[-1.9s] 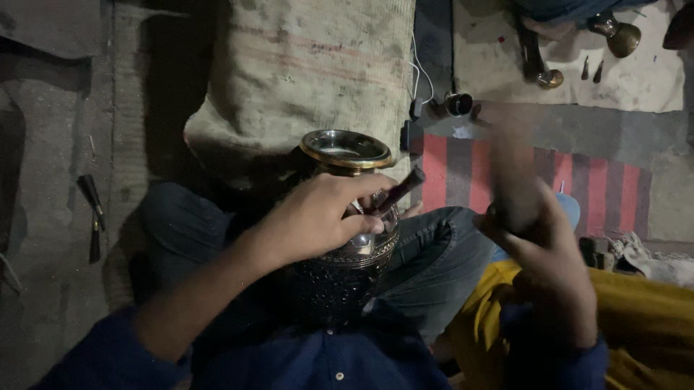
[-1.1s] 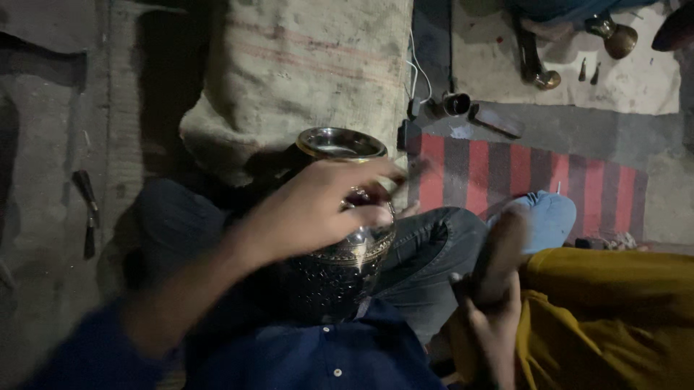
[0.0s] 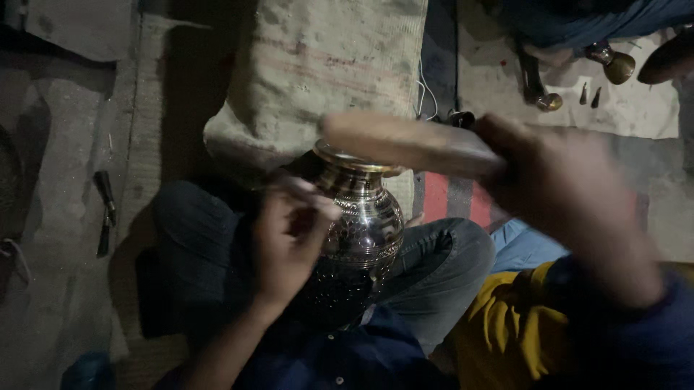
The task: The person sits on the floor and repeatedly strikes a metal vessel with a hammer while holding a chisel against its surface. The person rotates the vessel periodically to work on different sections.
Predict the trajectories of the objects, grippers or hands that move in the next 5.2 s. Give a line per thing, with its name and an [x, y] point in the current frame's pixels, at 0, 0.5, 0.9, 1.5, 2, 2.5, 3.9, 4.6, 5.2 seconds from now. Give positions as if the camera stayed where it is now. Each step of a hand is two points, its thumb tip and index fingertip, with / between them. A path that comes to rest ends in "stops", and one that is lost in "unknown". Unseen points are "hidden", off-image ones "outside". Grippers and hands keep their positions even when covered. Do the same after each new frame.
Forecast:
engraved metal vase: [349, 238] [344, 235] [338, 237] [336, 229] stops
dark-handled chisel: [307, 195] [251, 170] [279, 158] [383, 183] [385, 179] [347, 181] [416, 208] [377, 170] [359, 168]
flat wooden mallet: [423, 146] [410, 227] [438, 230] [431, 222] [526, 138] [431, 149] [516, 241] [461, 153] [443, 143]
left hand: [333, 213]/[314, 190] [287, 170]/[261, 152] [311, 176]/[297, 149] [370, 218]/[383, 176] [373, 217]/[384, 179] [360, 208]/[349, 180] [387, 228]/[415, 205] [371, 204]/[371, 169] [364, 200]/[356, 176]
right hand: [487, 167]/[474, 139] [397, 217]/[377, 209] [404, 262]/[414, 225] [459, 254]/[463, 209] [479, 219]/[502, 175] [471, 156]/[461, 131] [467, 281]/[493, 249] [477, 195]/[475, 149] [484, 182]/[481, 133]

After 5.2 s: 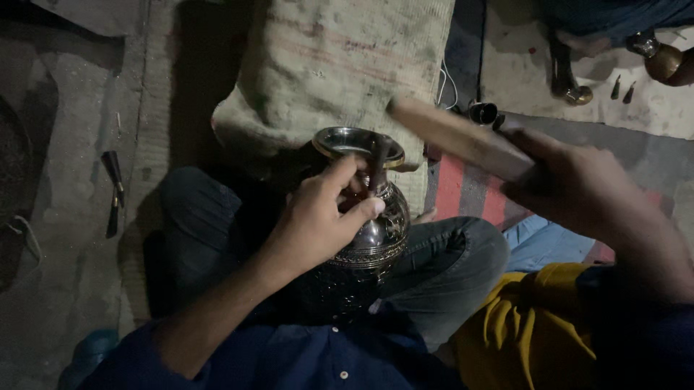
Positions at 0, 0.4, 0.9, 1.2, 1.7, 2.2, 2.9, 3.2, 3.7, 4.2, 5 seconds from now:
dark-handled chisel: [377, 170] [366, 170] [401, 175] [427, 193] [434, 230] [427, 218] [426, 239] [416, 211] [378, 190] [361, 188] [377, 185]
flat wooden mallet: [468, 144] [539, 75] [477, 149] [517, 195] [541, 273] [477, 267] [495, 268] [581, 239] [462, 166] [473, 146] [558, 106]
left hand: [381, 206]/[373, 178] [383, 203]/[369, 172] [395, 212]/[398, 172] [399, 225]/[419, 197] [398, 244]/[434, 223] [395, 245]/[425, 221] [392, 252]/[429, 229] [384, 236]/[411, 208] [371, 223]/[374, 180] [369, 218]/[358, 187] [376, 219]/[373, 186]
right hand: [511, 190]/[511, 135] [507, 154]/[525, 102] [512, 191]/[511, 144] [497, 243]/[514, 199] [479, 298]/[505, 274] [454, 313]/[485, 278] [480, 313]/[512, 282] [495, 286]/[518, 255] [495, 204]/[503, 158] [517, 206]/[520, 149] [530, 208]/[529, 168]

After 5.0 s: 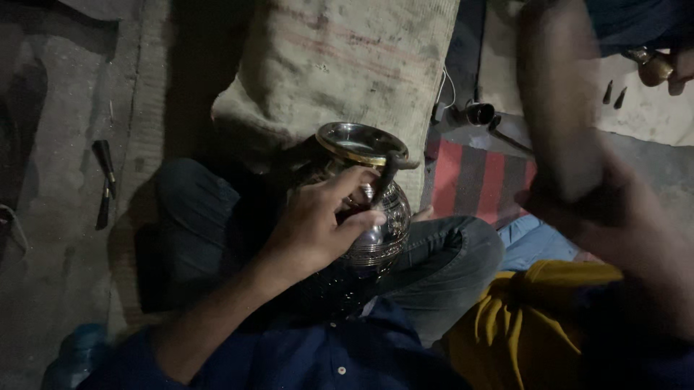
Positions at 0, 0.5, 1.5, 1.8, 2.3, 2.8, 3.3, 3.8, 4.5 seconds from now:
dark-handled chisel: [383, 182] [423, 207] [379, 178] [374, 180] [369, 193] [346, 206] [344, 203] [388, 184] [432, 210]
flat wooden mallet: [562, 108] [496, 219] [485, 242] [512, 165] [508, 89] [448, 115] [456, 87] [473, 134] [530, 247]
left hand: [381, 216]/[379, 183] [391, 236]/[408, 208] [390, 212]/[387, 171] [380, 217]/[373, 178] [383, 224]/[374, 188] [372, 229]/[355, 206] [374, 225]/[352, 214] [389, 219]/[385, 174] [407, 237]/[436, 202]
right hand: [530, 208]/[530, 169] [503, 267]/[512, 230] [473, 292]/[494, 249] [491, 220]/[506, 190] [528, 163]/[523, 99] [522, 166]/[510, 123] [513, 147]/[510, 97] [529, 176]/[535, 139] [505, 264]/[516, 253]

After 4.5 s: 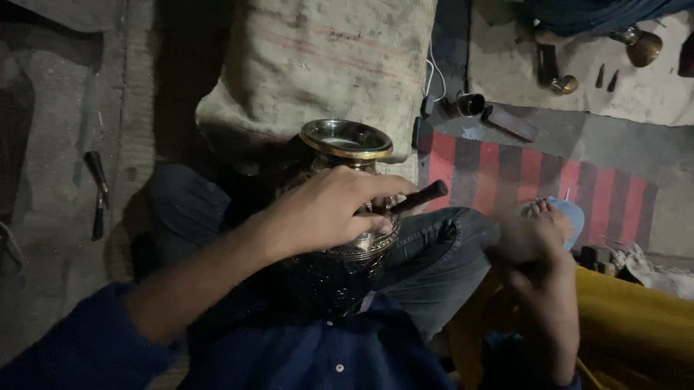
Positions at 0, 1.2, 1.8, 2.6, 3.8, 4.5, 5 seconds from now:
dark-handled chisel: [414, 200] [424, 186] [426, 198] [423, 181] [381, 150] [363, 152] [343, 158]
flat wooden mallet: [518, 233] [426, 252] [477, 234] [477, 205] [488, 86] [435, 112] [426, 31]
left hand: [391, 229]/[418, 193] [389, 213]/[413, 186] [391, 217]/[413, 197] [389, 208]/[411, 183] [374, 188]/[371, 168] [365, 190]/[354, 174] [360, 196]/[346, 182]
right hand: [494, 251]/[505, 240] [430, 304]/[448, 253] [460, 269]/[487, 241] [477, 251]/[503, 209] [491, 162]/[490, 100] [484, 144]/[474, 90] [473, 125]/[461, 58]

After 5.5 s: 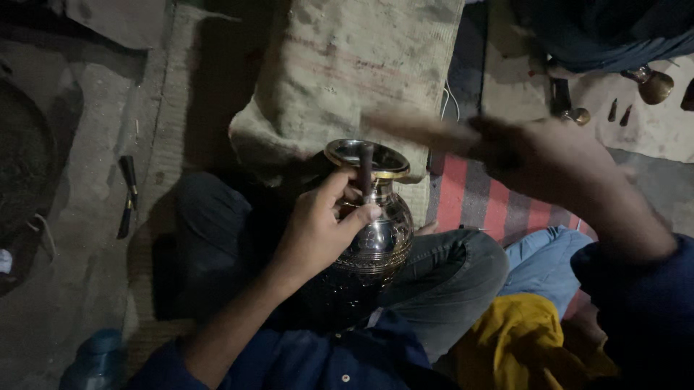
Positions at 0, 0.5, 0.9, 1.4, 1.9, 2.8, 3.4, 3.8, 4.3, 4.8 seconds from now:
dark-handled chisel: [365, 174] [365, 177] [361, 160] [434, 205] [439, 220] [428, 202] [407, 180] [384, 170] [397, 178] [407, 180]
flat wooden mallet: [428, 132] [430, 101] [471, 110] [446, 254] [493, 259] [488, 235] [477, 179] [454, 138] [459, 123] [529, 158]
left hand: [378, 209]/[369, 182] [378, 210]/[367, 184] [384, 197]/[375, 166] [402, 231]/[425, 204] [403, 237]/[428, 218] [395, 227]/[418, 208] [388, 211]/[394, 186] [380, 205]/[377, 189] [390, 209]/[392, 187] [392, 214]/[397, 195]
right hand: [486, 159]/[479, 123] [480, 148]/[467, 96] [510, 168]/[512, 118] [457, 299]/[470, 257] [471, 289]/[500, 263] [480, 283]/[501, 252] [493, 225]/[496, 181] [491, 181]/[481, 136] [488, 183]/[484, 136] [492, 225]/[510, 186]

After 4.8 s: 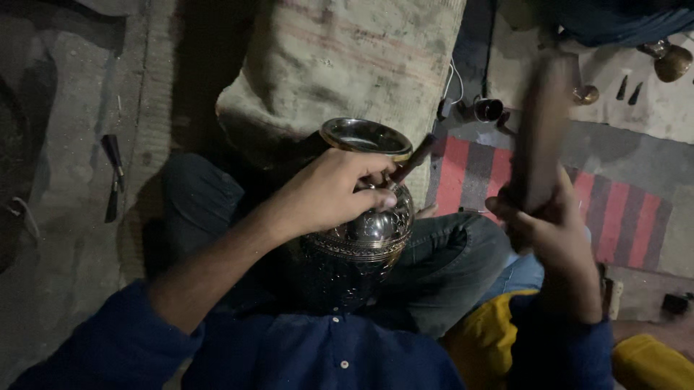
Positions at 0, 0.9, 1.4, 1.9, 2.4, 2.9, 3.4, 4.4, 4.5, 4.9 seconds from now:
dark-handled chisel: [410, 164] [437, 211] [414, 179] [362, 159] [382, 154] [397, 163] [419, 188] [390, 167] stops
flat wooden mallet: [541, 139] [521, 234] [493, 180] [506, 69] [458, 121] [496, 139] [566, 165] [493, 229] [461, 209] [478, 150]
left hand: [392, 201]/[398, 179] [393, 228]/[413, 215] [387, 210]/[397, 188] [371, 195]/[366, 182] [378, 196]/[379, 159] [388, 203]/[391, 167] [394, 221]/[414, 188] [394, 205]/[398, 165] [385, 206]/[390, 165] [384, 206]/[389, 169]
right hand: [498, 211]/[519, 170] [482, 260]/[505, 240] [503, 224]/[516, 191] [511, 160]/[501, 112] [507, 165]/[504, 127] [514, 192]/[516, 139] [506, 230]/[531, 193] [474, 267]/[498, 238] [471, 258]/[491, 223] [532, 169]/[517, 147]

